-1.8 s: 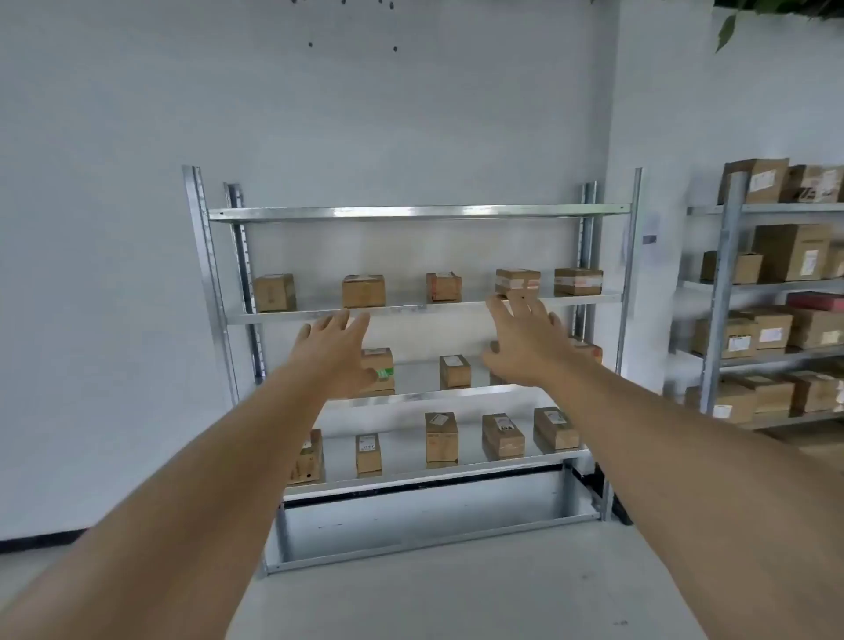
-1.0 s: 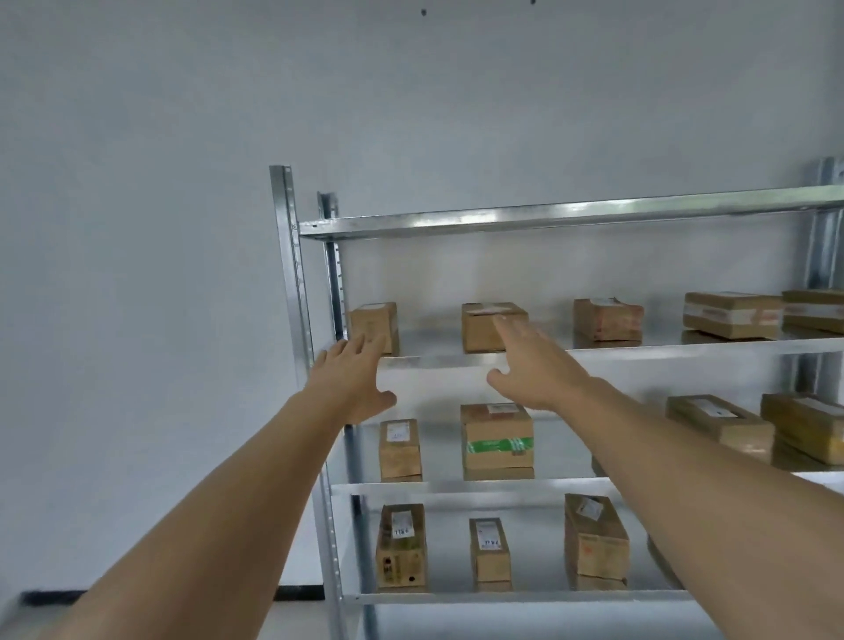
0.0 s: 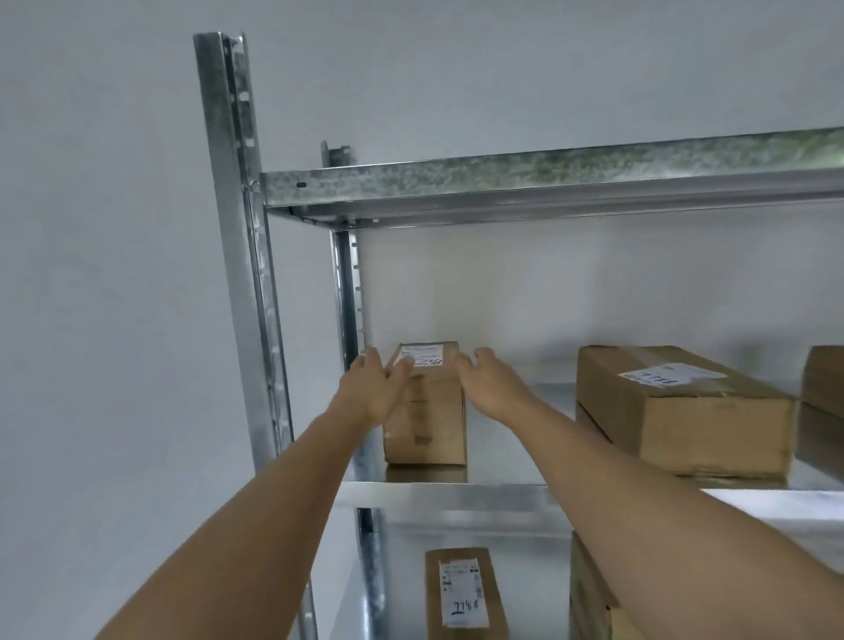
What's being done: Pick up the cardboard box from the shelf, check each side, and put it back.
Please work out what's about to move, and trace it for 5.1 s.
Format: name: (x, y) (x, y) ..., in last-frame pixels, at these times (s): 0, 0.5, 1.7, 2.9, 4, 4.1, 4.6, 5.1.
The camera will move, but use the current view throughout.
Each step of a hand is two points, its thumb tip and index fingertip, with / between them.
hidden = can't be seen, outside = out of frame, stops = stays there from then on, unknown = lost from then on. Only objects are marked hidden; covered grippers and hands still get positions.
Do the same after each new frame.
small narrow cardboard box: (425, 405) (426, 370) (427, 372) (425, 368) (429, 375) (428, 375) (433, 373) (437, 375)
left hand: (413, 349)/(380, 351) (403, 392)/(403, 375) (391, 412)/(391, 400) (399, 410)/(395, 391) (420, 411)/(403, 383) (408, 407)/(401, 385) (384, 396)/(372, 385) (410, 410)/(394, 385)
right hand: (456, 349)/(474, 354) (445, 383)/(448, 374) (452, 393)/(473, 389) (469, 389)/(475, 371) (452, 397)/(466, 376) (474, 391)/(467, 376) (450, 403)/(474, 385) (450, 409)/(472, 378)

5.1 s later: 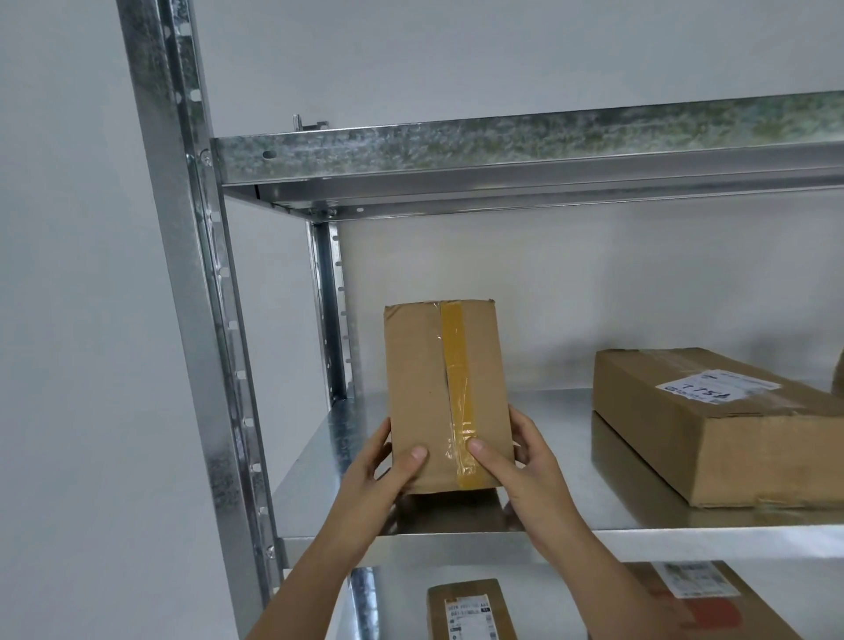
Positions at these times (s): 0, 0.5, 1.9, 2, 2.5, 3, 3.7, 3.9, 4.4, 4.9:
small narrow cardboard box: (447, 396) (444, 397) (445, 386) (437, 384) (433, 383) (429, 386) (441, 394) (438, 409) (435, 435) (434, 436)
left hand: (420, 446)/(394, 409) (422, 447)/(395, 409) (408, 446)/(388, 409) (405, 448)/(386, 405) (399, 415)/(383, 382) (383, 391)/(373, 353) (362, 375)/(388, 394) (374, 393)/(399, 407) (401, 360)/(388, 406) (428, 387)/(424, 403)
right hand: (471, 444)/(491, 399) (470, 445)/(492, 400) (466, 451)/(486, 420) (470, 444)/(489, 421) (471, 411)/(481, 374) (471, 388)/(477, 351) (480, 387)/(468, 344) (464, 412)/(435, 375) (451, 360)/(461, 356) (433, 390)/(448, 407)

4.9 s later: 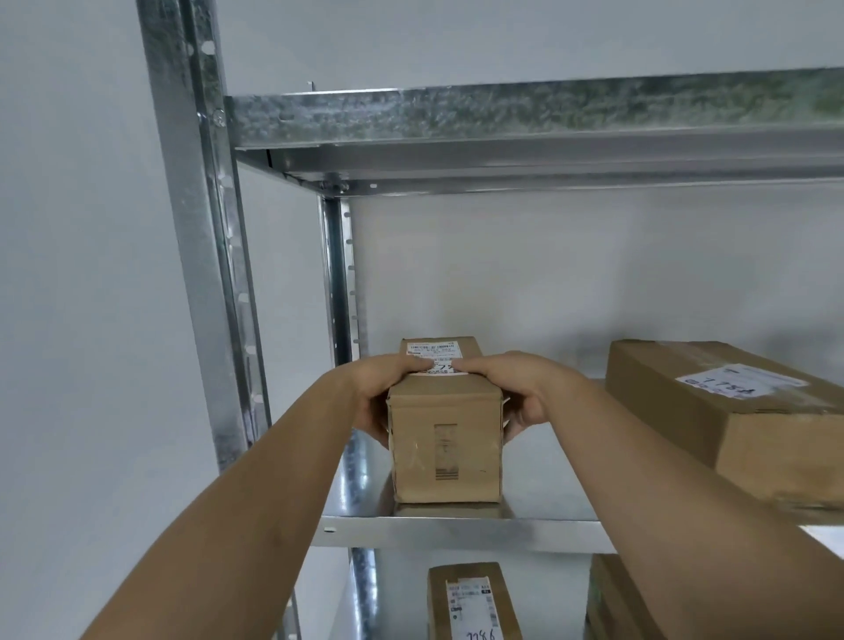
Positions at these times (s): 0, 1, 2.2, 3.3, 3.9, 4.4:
small narrow cardboard box: (444, 421) (452, 408) (453, 440) (463, 424) (460, 440) (461, 434)
left hand: (441, 371)/(435, 388) (429, 360)/(426, 377) (448, 385)/(440, 409) (429, 379)/(434, 396) (445, 367)/(444, 397) (446, 372)/(454, 392)
right hand: (446, 374)/(460, 393) (468, 333)/(460, 375) (451, 389)/(468, 411) (490, 345)/(477, 373) (444, 373)/(466, 381) (448, 373)/(451, 393)

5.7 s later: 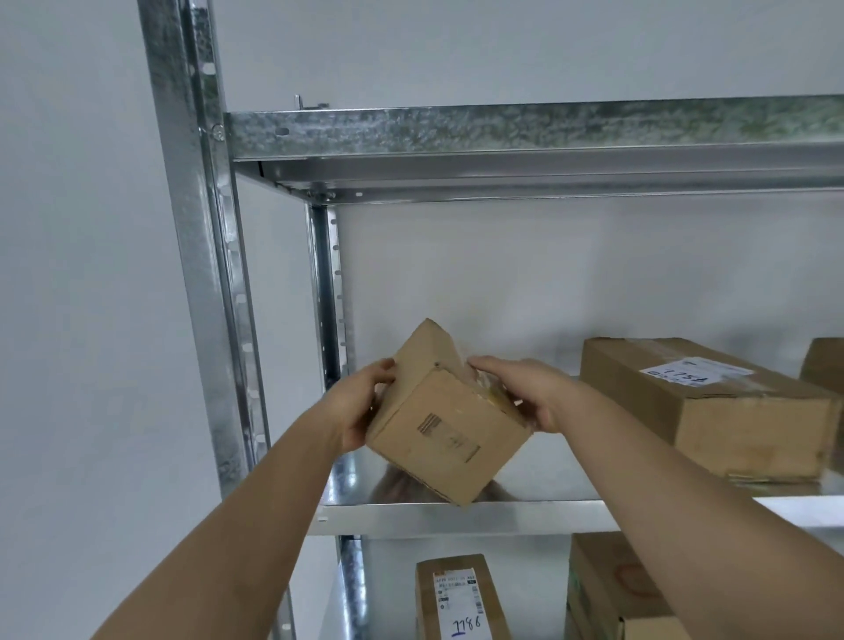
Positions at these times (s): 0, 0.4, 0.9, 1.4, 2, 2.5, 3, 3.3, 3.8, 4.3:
small narrow cardboard box: (446, 413) (438, 430) (438, 430) (438, 431) (432, 374) (431, 395) stops
left hand: (394, 374)/(398, 363) (431, 370)/(432, 391) (427, 382)/(430, 400) (427, 384)/(430, 402) (360, 277)/(391, 327) (412, 318)/(403, 332) (420, 323)/(424, 342) (418, 325)/(426, 343) (415, 299)/(426, 338) (371, 375)/(415, 396)
right hand: (466, 359)/(473, 385) (440, 375)/(456, 393) (440, 386)/(452, 407) (441, 384)/(454, 403) (452, 294)/(450, 319) (449, 309)/(461, 333) (440, 328)/(448, 346) (443, 333)/(445, 352) (443, 302)/(445, 335) (484, 387)/(451, 407)

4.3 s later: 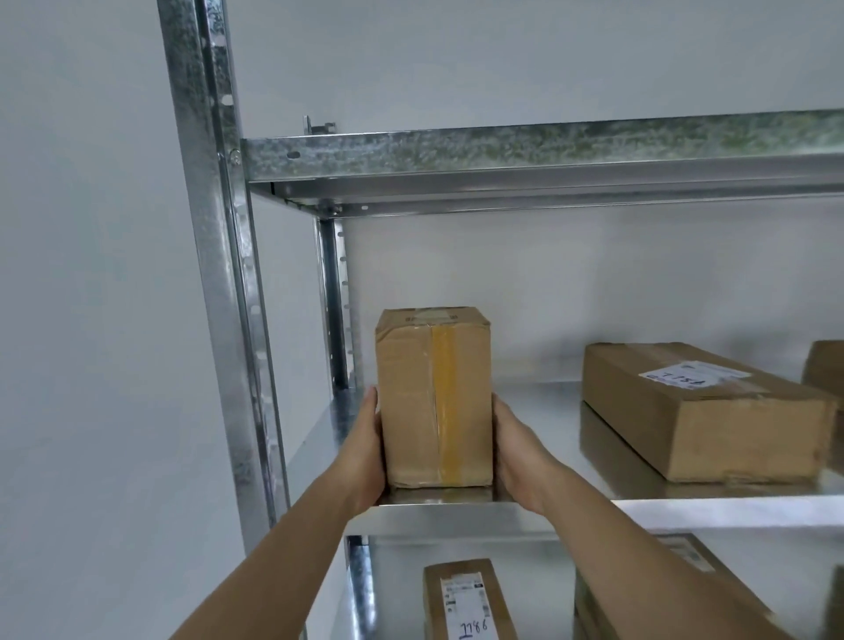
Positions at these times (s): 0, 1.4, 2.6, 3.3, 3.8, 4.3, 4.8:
small narrow cardboard box: (435, 399) (426, 387) (428, 399) (416, 331) (432, 411) (436, 403) (444, 417)
left hand: (378, 381)/(420, 401) (414, 314)/(398, 351) (411, 334)/(410, 367) (378, 265)/(404, 298) (399, 369)/(408, 373) (387, 398)/(377, 372) (383, 368)/(414, 412)
right hand: (487, 391)/(455, 411) (443, 310)/(463, 360) (439, 337)/(442, 358) (446, 283)/(435, 293) (451, 430)/(468, 370) (474, 330)/(446, 351) (457, 362)/(472, 355)

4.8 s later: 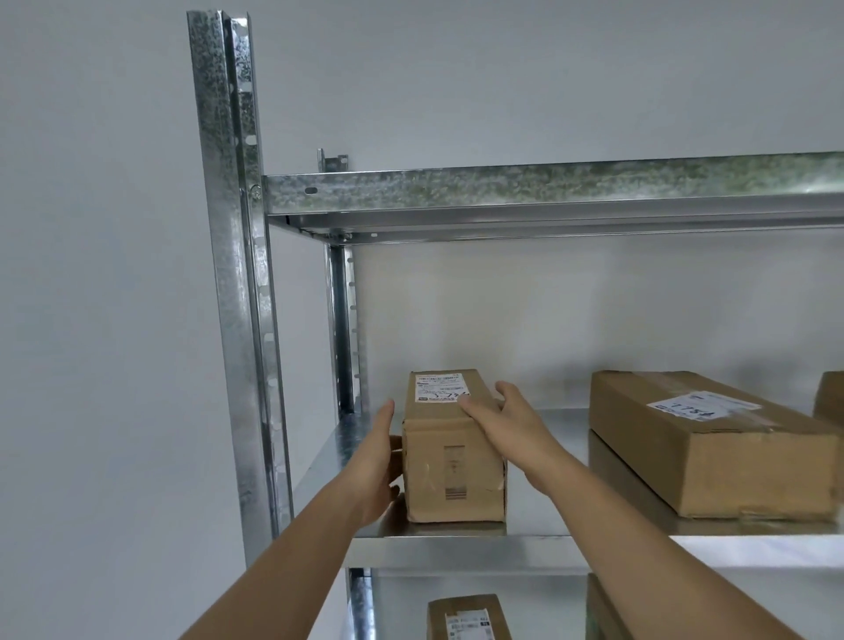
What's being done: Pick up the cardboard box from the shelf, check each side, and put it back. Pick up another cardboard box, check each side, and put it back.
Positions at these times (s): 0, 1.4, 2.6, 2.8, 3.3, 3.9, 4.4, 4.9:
small narrow cardboard box: (452, 446) (431, 442) (462, 441) stops
wide cardboard box with slanted 7786 label: (711, 443) (711, 443) (711, 443) (712, 444) (702, 388) (709, 408) (707, 401) (711, 400)
left hand: (391, 395)/(421, 440) (381, 415)/(424, 433) (674, 386)/(618, 405) (682, 403)/(682, 438) (709, 439)/(682, 413) (725, 500)/(673, 425) (701, 490)/(679, 422) (733, 488)/(681, 419)
right hand: (465, 390)/(480, 383) (478, 420)/(447, 440) (785, 367)/(771, 370) (808, 395)/(756, 432) (798, 442)/(766, 417) (819, 459)/(771, 428) (798, 447)/(773, 427) (810, 453)/(768, 426)

